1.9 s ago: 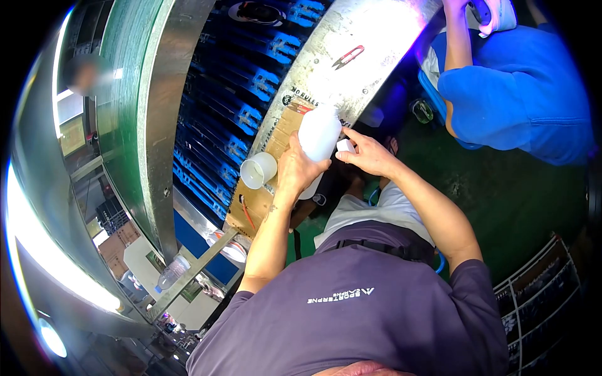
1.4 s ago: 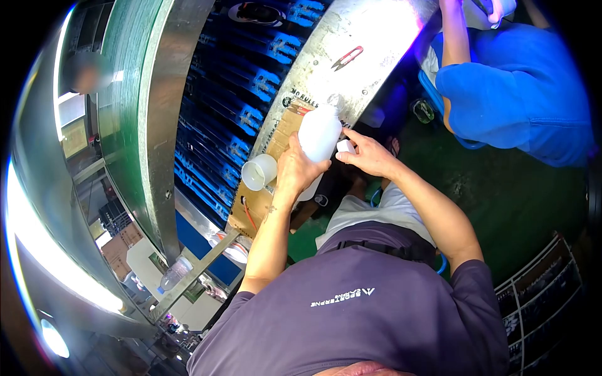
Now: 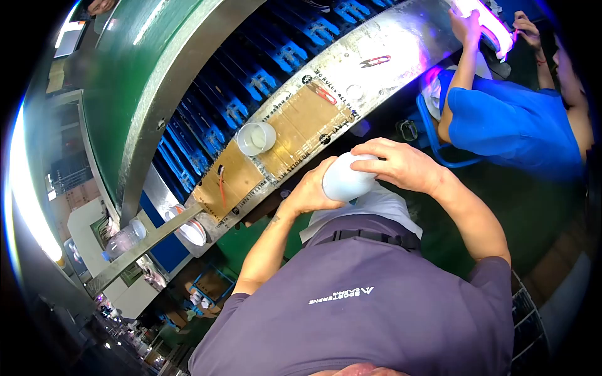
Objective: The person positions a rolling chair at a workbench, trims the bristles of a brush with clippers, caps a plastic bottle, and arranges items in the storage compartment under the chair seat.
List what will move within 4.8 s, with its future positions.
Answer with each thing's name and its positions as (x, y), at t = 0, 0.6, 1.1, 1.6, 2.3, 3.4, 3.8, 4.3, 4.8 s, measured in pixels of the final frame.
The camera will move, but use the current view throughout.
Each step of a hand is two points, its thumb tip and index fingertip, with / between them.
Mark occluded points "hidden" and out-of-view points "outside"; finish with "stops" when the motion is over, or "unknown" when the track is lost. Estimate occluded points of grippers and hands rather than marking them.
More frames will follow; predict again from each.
white plastic bottle: (346, 179) (332, 194) (361, 198) (353, 225) (365, 233) (369, 106) (360, 89) (354, 101) (354, 101)
small white bottle cap: (367, 161) (356, 187) (384, 187) (361, 213) hidden hidden hidden hidden hidden
left hand: (343, 205)/(344, 161) (325, 217)/(326, 178) (357, 218)/(351, 182) (361, 243)/(342, 221) (368, 240)/(352, 228) (335, 240)/(320, 250) (334, 241)/(321, 248) (324, 258)/(314, 263) (324, 258)/(315, 262)
right hand: (377, 178)/(355, 164) (353, 213)/(364, 176) (373, 199)/(398, 181) (369, 229)/(357, 192) (374, 235)/(373, 211) (374, 102)/(376, 88) (364, 87)/(362, 75) (375, 107)/(375, 103) (359, 212)/(355, 206)

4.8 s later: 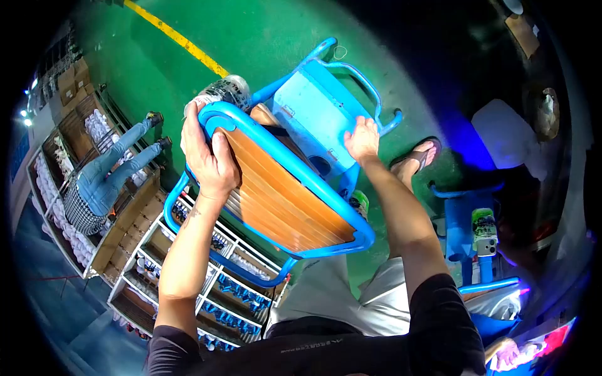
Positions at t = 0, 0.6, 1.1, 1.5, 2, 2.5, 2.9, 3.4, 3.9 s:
blue storage compartment lid: (318, 113) (293, 135) stops
white cloth: hidden (306, 99) (308, 103) (327, 113) (322, 112) stops
right hand: (350, 133)/(360, 120) (317, 179)/(315, 167) (324, 125)/(325, 111) (315, 124)/(312, 116) (314, 124)/(314, 123) (314, 123)/(317, 123) (315, 125)/(315, 122) (328, 132)/(333, 132) (325, 152)/(335, 159)

